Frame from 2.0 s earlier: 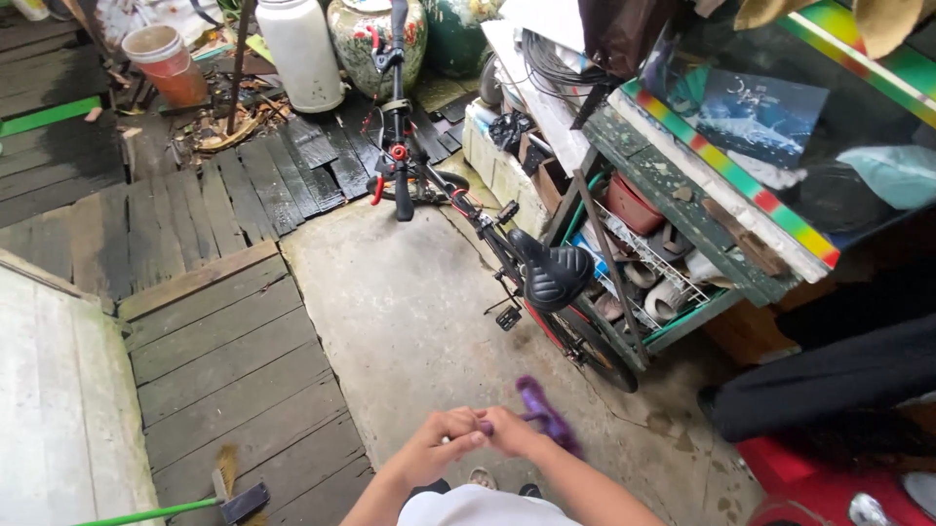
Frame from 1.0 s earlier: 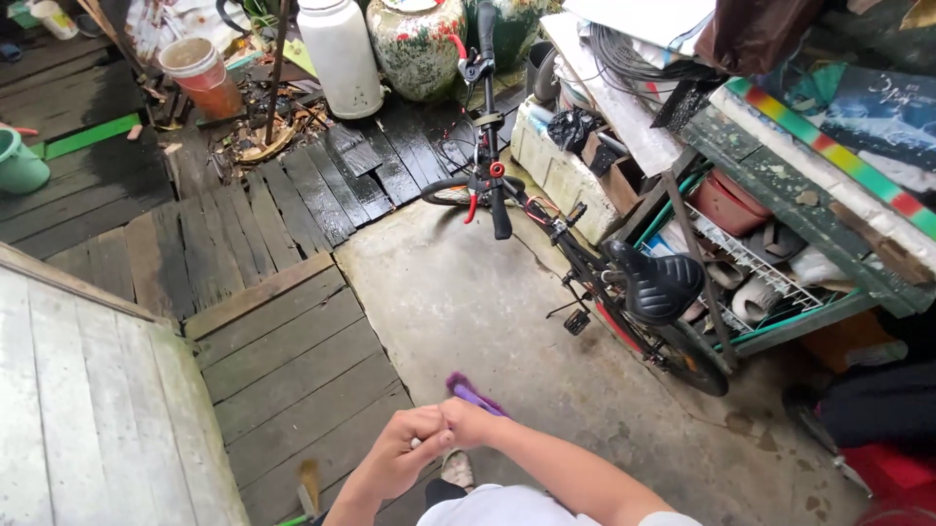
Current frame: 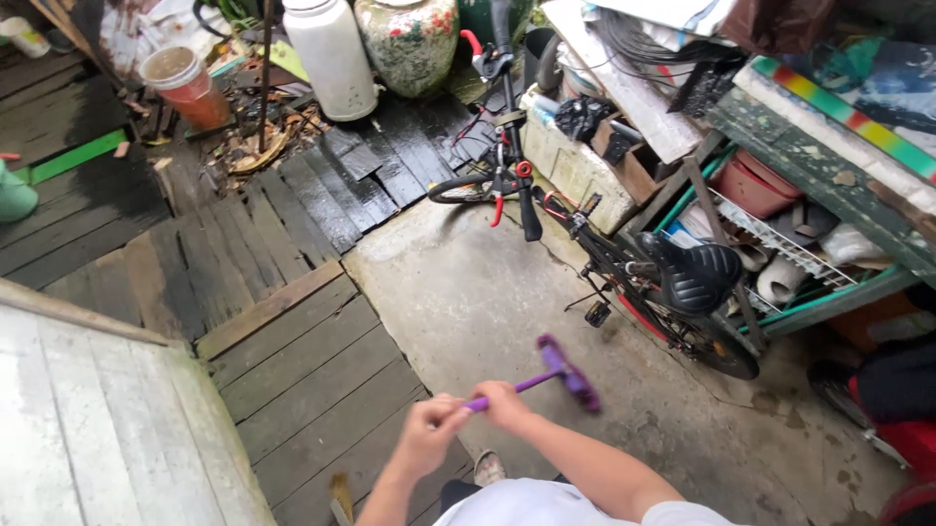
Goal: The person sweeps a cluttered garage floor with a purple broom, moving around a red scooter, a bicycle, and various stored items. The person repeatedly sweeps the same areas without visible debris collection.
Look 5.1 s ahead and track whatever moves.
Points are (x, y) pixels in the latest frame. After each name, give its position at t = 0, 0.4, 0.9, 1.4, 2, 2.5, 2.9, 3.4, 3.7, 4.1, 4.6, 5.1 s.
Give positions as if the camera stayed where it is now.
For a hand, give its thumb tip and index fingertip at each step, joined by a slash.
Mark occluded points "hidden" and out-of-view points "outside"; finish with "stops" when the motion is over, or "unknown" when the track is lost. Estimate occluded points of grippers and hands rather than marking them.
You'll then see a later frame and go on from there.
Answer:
purple broom: (550, 376) (441, 394) (538, 354) (450, 391) (457, 360) (512, 282) (430, 292) (422, 274) (477, 253) (437, 260) (387, 268) (468, 244)
left hand: (473, 411)/(448, 439) (381, 413)/(358, 447) (452, 423)/(446, 452) (373, 431)/(349, 466) (366, 416)/(362, 453) (436, 326)/(441, 348) (373, 288)/(370, 321) (361, 263)/(354, 296) (402, 278)/(394, 301) (368, 276)/(349, 301) (300, 281)/(286, 308) (404, 284)/(386, 303)
right hand: (481, 406)/(473, 403) (403, 429)/(410, 427) (482, 409)/(479, 410) (403, 428)/(401, 431) (410, 416)/(405, 415) (468, 338)/(462, 340) (394, 337)/(390, 342) (391, 318)/(377, 322) (445, 305)/(433, 308) (411, 309)/(403, 312) (357, 322)/(355, 328) (443, 302)/(438, 297)

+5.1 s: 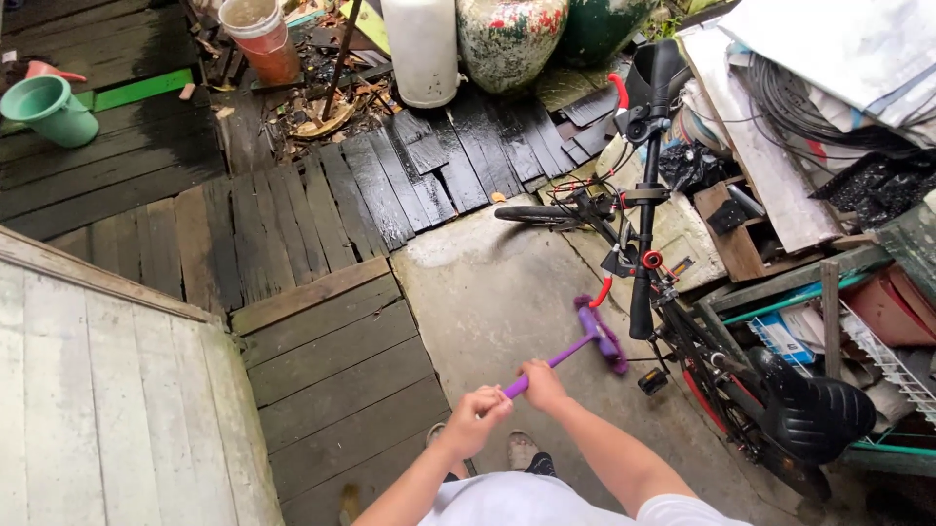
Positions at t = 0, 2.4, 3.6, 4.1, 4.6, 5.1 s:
purple broom: (576, 345) (407, 372) (408, 369) (515, 320) (547, 296) (477, 323)
left hand: (511, 405)/(488, 425) (305, 518)/(320, 481) (280, 458)/(300, 438) (419, 418)/(434, 404) (460, 362)/(473, 362) (390, 447)/(401, 443)
right hand: (522, 384)/(517, 376) (347, 465)/(350, 457) (344, 433)/(342, 429) (462, 387)/(458, 383) (491, 356)/(487, 350) (419, 409)/(422, 406)

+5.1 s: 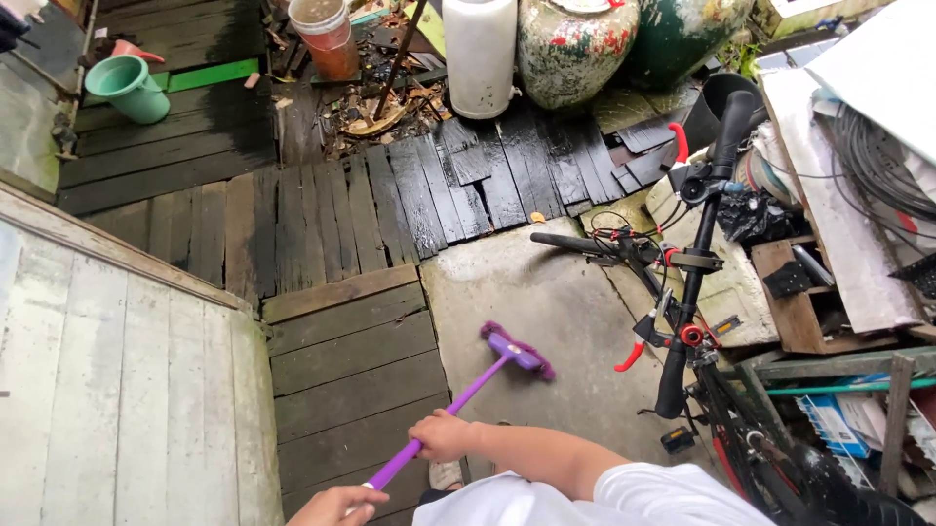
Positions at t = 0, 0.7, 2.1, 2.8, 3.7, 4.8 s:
purple broom: (488, 374) (575, 311) (527, 330) (530, 287) (566, 297) (522, 298)
left hand: (374, 506)/(388, 498) (514, 415)/(524, 418) (487, 445)/(484, 445) (518, 377)/(522, 372) (595, 417)/(595, 409) (562, 383)/(551, 376)
right hand: (416, 456)/(419, 451) (519, 386)/(514, 367) (476, 401)/(475, 393) (514, 360)/(510, 337) (600, 417)/(590, 422) (573, 389)/(563, 391)

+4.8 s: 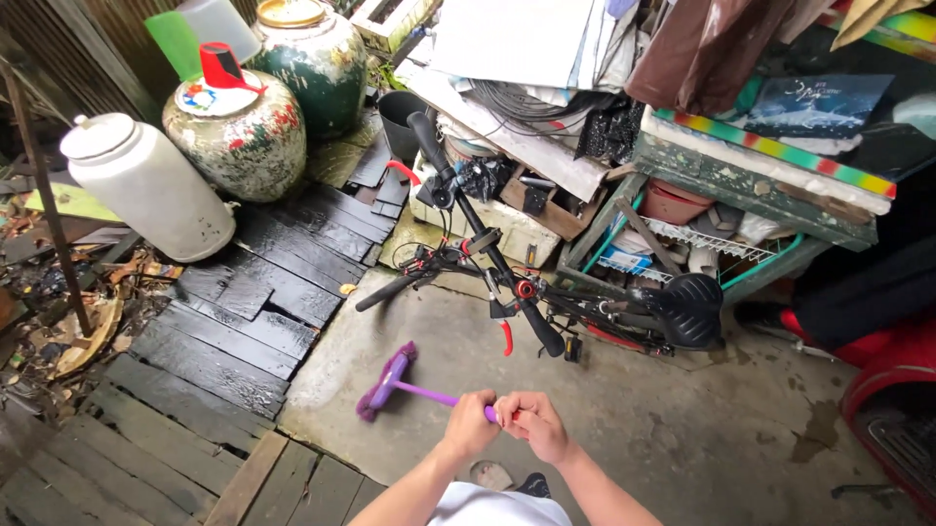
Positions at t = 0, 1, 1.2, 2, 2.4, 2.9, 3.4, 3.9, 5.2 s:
purple broom: (412, 389) (454, 452) (506, 470) (506, 469) (598, 504) (435, 442) (403, 442) (440, 466) outside
left hand: (497, 416)/(486, 420) (538, 464)/(525, 467) (602, 493)/(588, 494) (579, 487)/(576, 481) (692, 521)/(676, 509) (518, 486)/(515, 479) (491, 470)/(490, 464) (539, 504)/(538, 499) outside
right hand: (513, 420)/(510, 430) (587, 467)/(583, 480) (674, 495)/(667, 510) (634, 495)/(623, 492) outside (572, 518)/(559, 519) (526, 487)/(514, 491) (594, 505)/(574, 513) outside

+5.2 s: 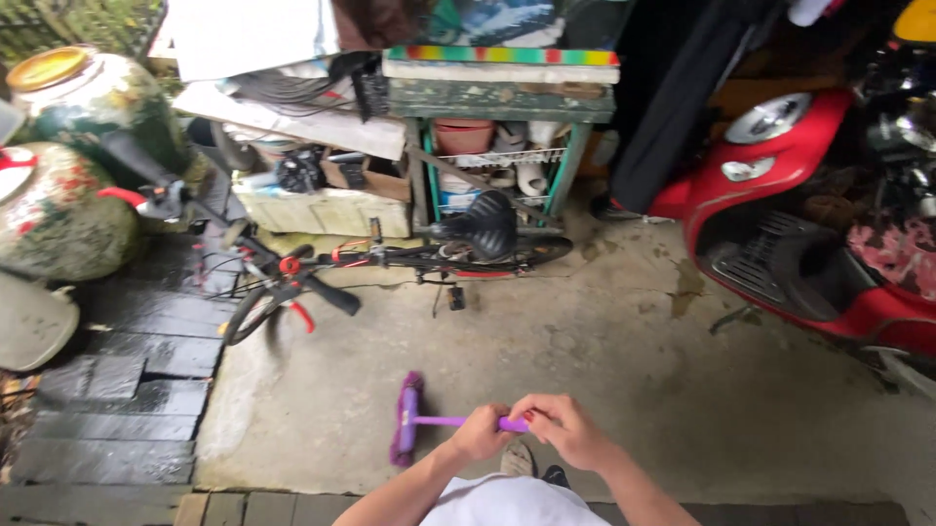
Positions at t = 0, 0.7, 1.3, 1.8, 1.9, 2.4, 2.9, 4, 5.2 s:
purple broom: (430, 421) (453, 363) (479, 339) (441, 315) (437, 306) (397, 288) (354, 262) (401, 300) (572, 285)
left hand: (516, 429)/(517, 428) (535, 394)/(532, 397) (566, 387)/(556, 383) (514, 369)/(505, 372) (498, 363)/(487, 369) (468, 348)/(454, 356) (421, 336)/(422, 333) (481, 356)/(475, 354) (632, 351)/(624, 354)
right hand: (528, 415)/(516, 427) (583, 387)/(570, 394) (597, 371)/(582, 380) (536, 366)/(520, 374) (512, 355)/(504, 368) (470, 345)/(459, 355) (424, 330)/(414, 335) (490, 333)/(480, 342) (671, 348)/(662, 353)

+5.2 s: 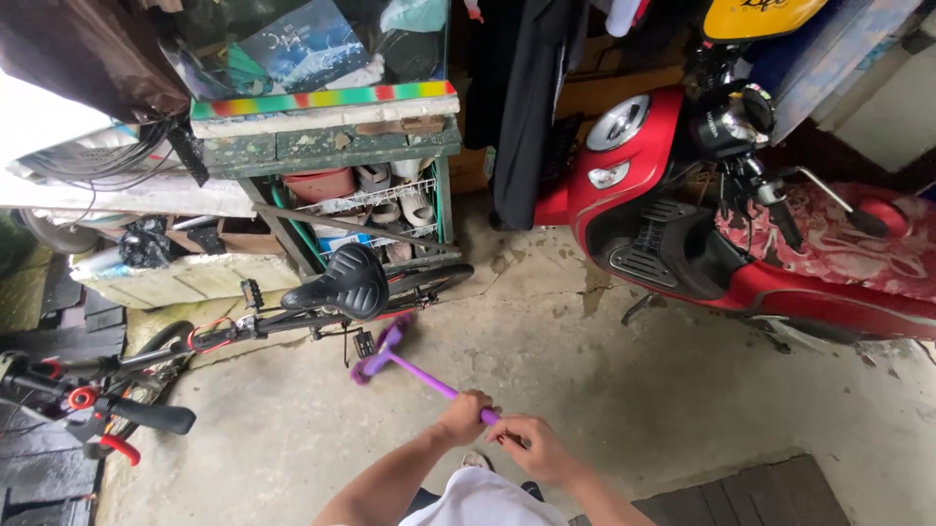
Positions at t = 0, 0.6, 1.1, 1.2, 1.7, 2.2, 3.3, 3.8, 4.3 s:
purple broom: (408, 367) (472, 400) (451, 356) (449, 356) (490, 395) (489, 356) (410, 443) outside outside
left hand: (495, 415)/(487, 421) (548, 472)/(540, 467) (514, 397)/(506, 406) (498, 396)/(495, 397) (528, 469)/(526, 454) (527, 423)/(519, 423) (434, 503)/(425, 510) outside outside
right hand: (499, 437)/(490, 446) (569, 502)/(537, 511) (513, 413)/(491, 422) (507, 409)/(484, 415) (524, 473)/(506, 481) (524, 448)/(511, 455) outside/(384, 505) outside outside

